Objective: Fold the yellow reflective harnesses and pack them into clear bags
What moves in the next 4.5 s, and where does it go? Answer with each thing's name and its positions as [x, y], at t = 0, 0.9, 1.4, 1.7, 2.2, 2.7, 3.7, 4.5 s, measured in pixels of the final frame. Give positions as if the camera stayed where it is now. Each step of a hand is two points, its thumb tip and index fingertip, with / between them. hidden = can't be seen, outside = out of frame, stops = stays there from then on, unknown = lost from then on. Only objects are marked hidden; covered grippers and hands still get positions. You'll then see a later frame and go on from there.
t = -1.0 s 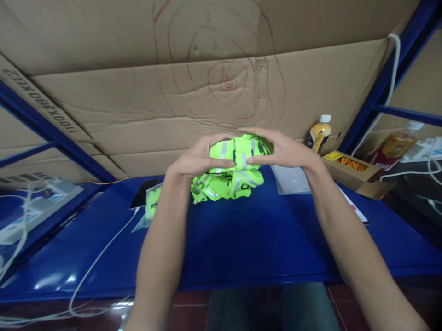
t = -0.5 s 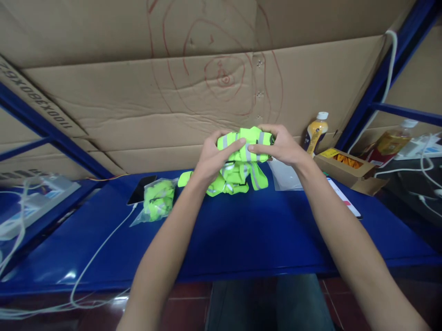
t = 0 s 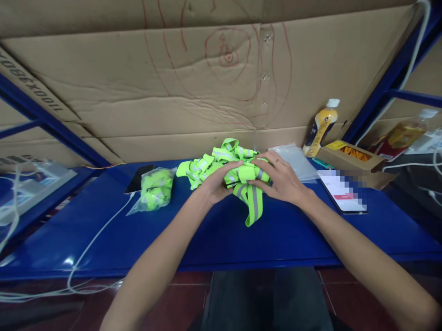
yellow reflective harness: [249, 179] [254, 183] [228, 160] [228, 160] [237, 162] [255, 165] [254, 165] [256, 176]
left hand: [244, 160]/[242, 164] [267, 180]/[260, 167] [230, 149]/[220, 149] [218, 140]/[226, 142] [234, 150]/[230, 149] [255, 177]/[253, 155] [255, 164]/[244, 156] [255, 175]/[251, 168]
right hand: [249, 184]/[248, 166] [269, 160]/[249, 147] [250, 168]/[248, 158] [242, 175]/[239, 166] [253, 160]/[248, 165] [263, 160]/[255, 163] [249, 166]/[244, 159] [253, 165]/[258, 165]

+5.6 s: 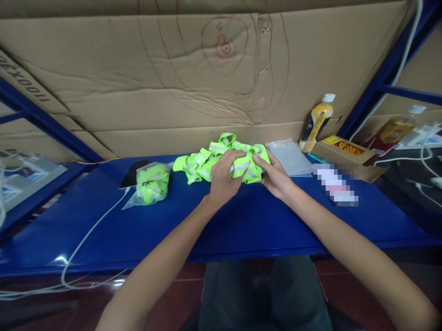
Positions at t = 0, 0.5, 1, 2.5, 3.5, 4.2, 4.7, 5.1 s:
yellow reflective harness: [249, 165] [251, 165] [248, 164] [249, 177] [255, 173] [245, 171] [253, 177] [256, 178]
left hand: [250, 164]/[248, 156] [246, 153]/[251, 154] [244, 151]/[242, 164] [246, 160]/[253, 168] [268, 194]/[249, 164] [259, 182]/[247, 166] [264, 193]/[251, 170] [264, 177]/[256, 166]
right hand: [251, 158]/[252, 152] [252, 161]/[257, 155] [251, 161]/[257, 147] [242, 177]/[245, 171] [246, 157]/[251, 162] [238, 189]/[234, 159] [249, 160]/[247, 173] [252, 164]/[262, 176]

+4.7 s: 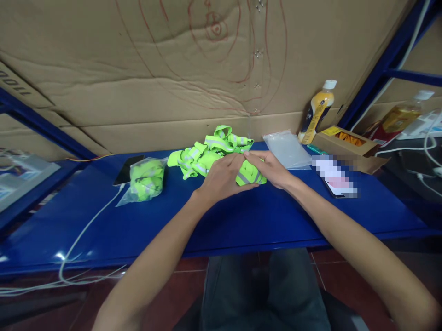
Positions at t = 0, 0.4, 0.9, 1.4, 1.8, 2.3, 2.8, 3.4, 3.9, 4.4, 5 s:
yellow reflective harness: [249, 170] [252, 172] [248, 174] [247, 174] [246, 174] [247, 174] [247, 173] [246, 173] [253, 160] [258, 160] [303, 132]
left hand: [261, 186]/[247, 163] [260, 170]/[252, 159] [254, 159]/[259, 151] [244, 154]/[257, 147] [238, 152]/[257, 148] [224, 145]/[247, 138] [227, 143]/[252, 142] [218, 139]/[239, 132] [240, 153]/[240, 145] [252, 161]/[249, 149] [281, 148]/[269, 155]
right hand: [244, 153]/[243, 167] [247, 157]/[258, 169] [244, 153]/[244, 164] [238, 158]/[239, 164] [240, 156]/[237, 163] [237, 174]/[236, 162] [238, 173]/[239, 161] [238, 177]/[235, 160] [246, 157]/[249, 143] [253, 155]/[251, 142] [296, 122]/[302, 116]

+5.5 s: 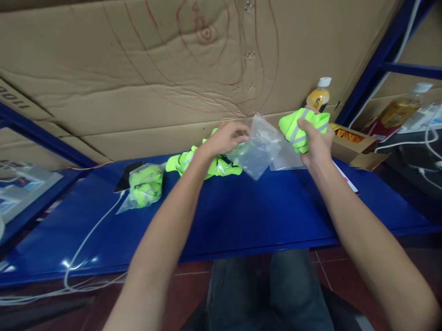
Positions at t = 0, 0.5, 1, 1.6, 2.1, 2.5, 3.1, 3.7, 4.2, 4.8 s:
yellow reflective harness: [303, 129] [275, 144] [265, 154] [265, 152] [262, 154] [263, 153] [263, 152] [254, 160] [251, 166] [250, 165]
clear zip bag: [257, 147] [227, 156] [225, 151] [221, 148] [221, 147] [223, 146] [229, 155] [219, 164] [217, 167] [213, 164]
left hand: [249, 139]/[250, 141] [256, 165]/[238, 166] [243, 161]/[240, 170] [246, 164]/[238, 170] [242, 161]/[239, 168] [244, 162]/[241, 169] [245, 173]/[244, 149] [246, 177]/[244, 151] [249, 179]/[251, 153] [251, 168]/[246, 148]
right hand: [295, 121]/[302, 112] [268, 140]/[273, 129] [260, 152]/[258, 139] [258, 148]/[259, 134] [253, 150]/[257, 139] [254, 149]/[256, 138] [253, 152]/[256, 138] [245, 163]/[248, 151] [245, 168]/[249, 161] [241, 165]/[249, 157]

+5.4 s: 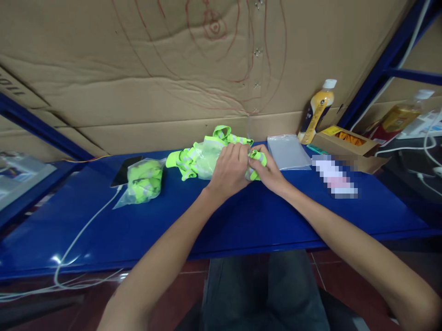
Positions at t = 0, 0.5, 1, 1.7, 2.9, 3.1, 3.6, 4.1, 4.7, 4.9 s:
yellow reflective harness: [251, 164] [245, 163] [243, 160] [241, 160] [239, 165] [238, 163] [236, 168] [238, 178] [243, 172] [241, 173]
clear zip bag: [218, 160] [218, 163] [221, 161] [234, 162] [237, 165] [237, 163] [237, 166] [239, 172] [243, 167] [240, 168]
left hand: [250, 165]/[249, 151] [246, 164]/[243, 148] [250, 167]/[243, 143] [246, 174]/[240, 154] [247, 174]/[245, 153] [251, 178]/[237, 155] [255, 179]/[238, 161] [257, 160]/[250, 156] [242, 142]/[241, 149] [239, 141]/[238, 150]
right hand: [247, 158]/[251, 154] [244, 161]/[241, 152] [242, 165]/[244, 160] [244, 167]/[243, 156] [250, 169]/[243, 167] [254, 163]/[253, 156] [258, 164]/[259, 168] [255, 154]/[255, 158] [261, 148]/[262, 148] [262, 146]/[264, 149]

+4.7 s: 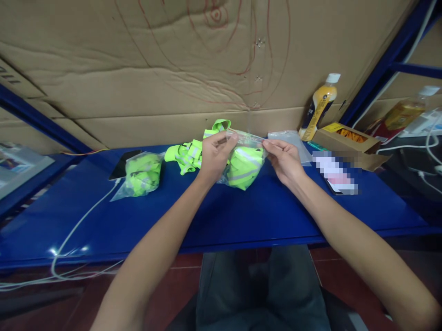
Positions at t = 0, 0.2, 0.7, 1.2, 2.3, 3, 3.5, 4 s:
yellow reflective harness: [243, 166] [240, 167] [238, 166] [238, 168] [241, 170] [243, 171] [239, 170] [233, 168]
clear zip bag: [242, 161] [240, 162] [238, 160] [239, 162] [241, 165] [243, 167] [239, 165] [233, 162]
left hand: [242, 134]/[242, 142] [239, 133]/[239, 143] [235, 131]/[232, 139] [236, 131]/[232, 141] [252, 143]/[249, 143] [255, 145]/[253, 145] [246, 138]/[243, 142] [232, 127]/[235, 139]
right hand: [261, 142]/[263, 142] [263, 139]/[265, 143] [263, 142]/[265, 145] [260, 145]/[263, 146] [255, 146]/[257, 147] [252, 147]/[256, 146] [256, 145]/[255, 145] [257, 144]/[256, 146]

